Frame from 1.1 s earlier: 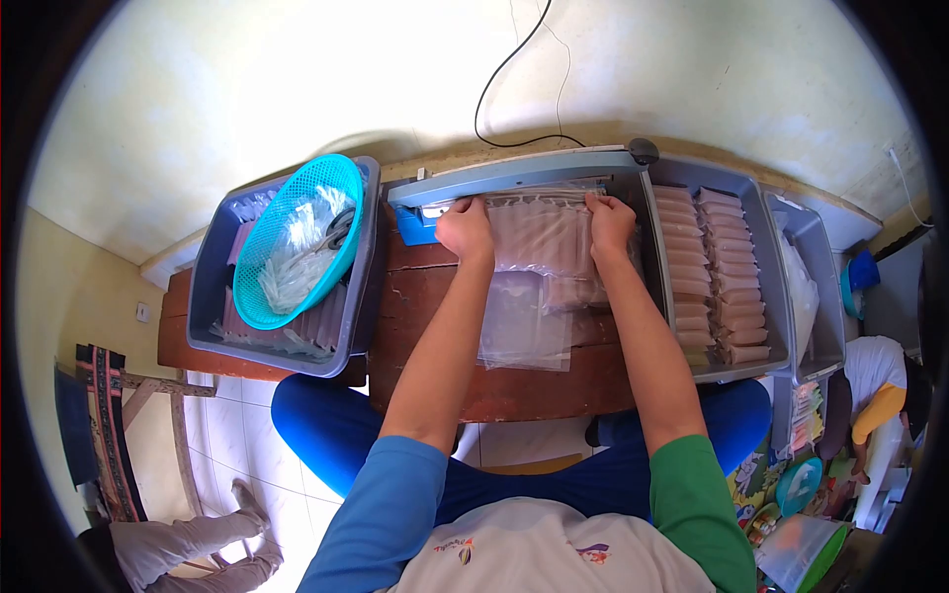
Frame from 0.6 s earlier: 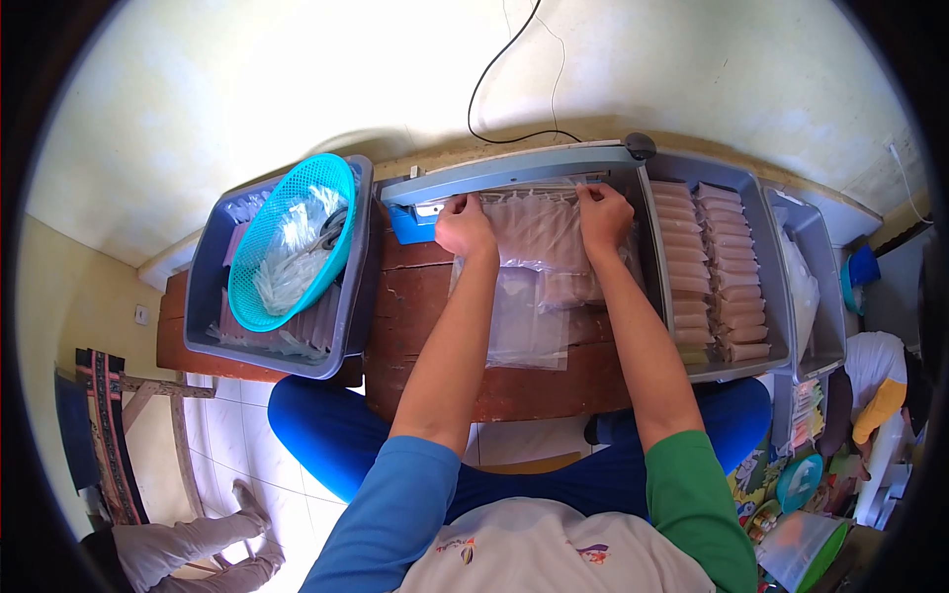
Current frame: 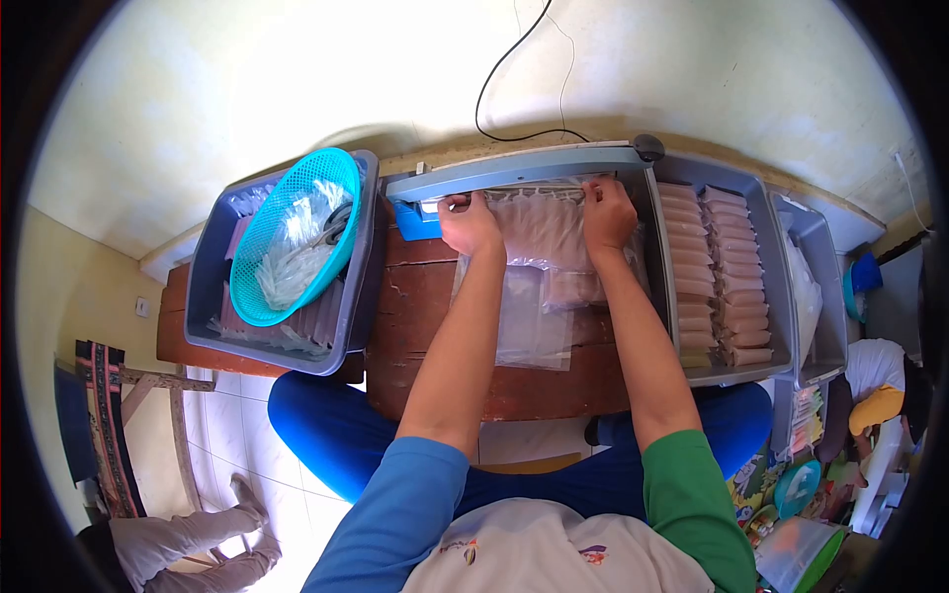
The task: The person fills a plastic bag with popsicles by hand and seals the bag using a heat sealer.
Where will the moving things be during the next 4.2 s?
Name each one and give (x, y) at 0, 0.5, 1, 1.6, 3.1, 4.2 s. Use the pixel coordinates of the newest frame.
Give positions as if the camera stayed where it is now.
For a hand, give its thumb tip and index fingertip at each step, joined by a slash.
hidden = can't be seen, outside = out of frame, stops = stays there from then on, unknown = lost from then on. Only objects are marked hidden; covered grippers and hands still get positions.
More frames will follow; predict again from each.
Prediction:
left hand: (475, 189)/(470, 202) (476, 192)/(470, 205) (463, 197)/(470, 216) (507, 236)/(509, 233) (500, 229)/(516, 225) (498, 228)/(515, 225)
right hand: (588, 186)/(593, 184) (586, 193)/(575, 187) (579, 197)/(577, 187) (579, 197)/(577, 186) (586, 193)/(587, 186) (632, 199)/(639, 160)

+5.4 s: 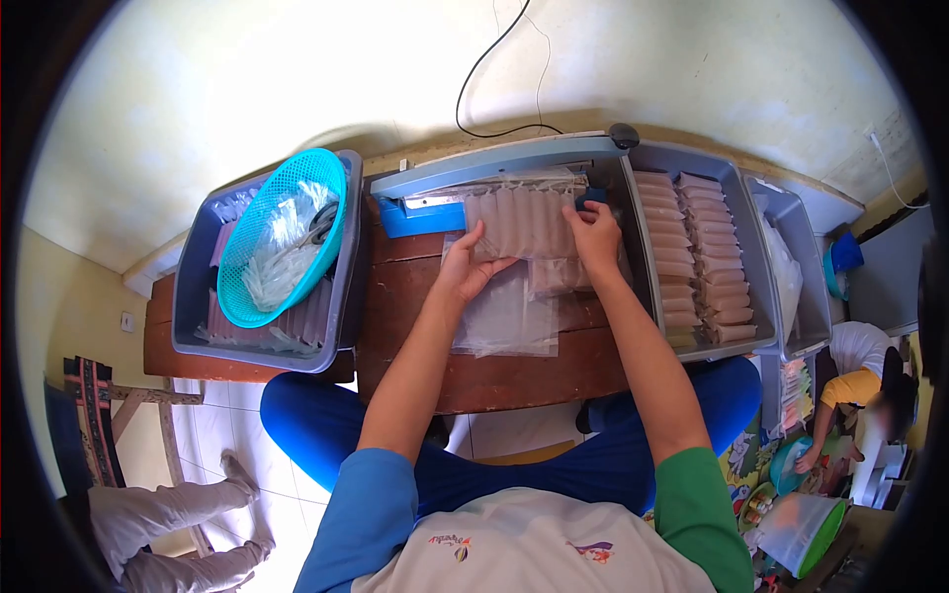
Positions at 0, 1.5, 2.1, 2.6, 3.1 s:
right hand: (569, 213)/(587, 203) (613, 189)/(619, 153) stops

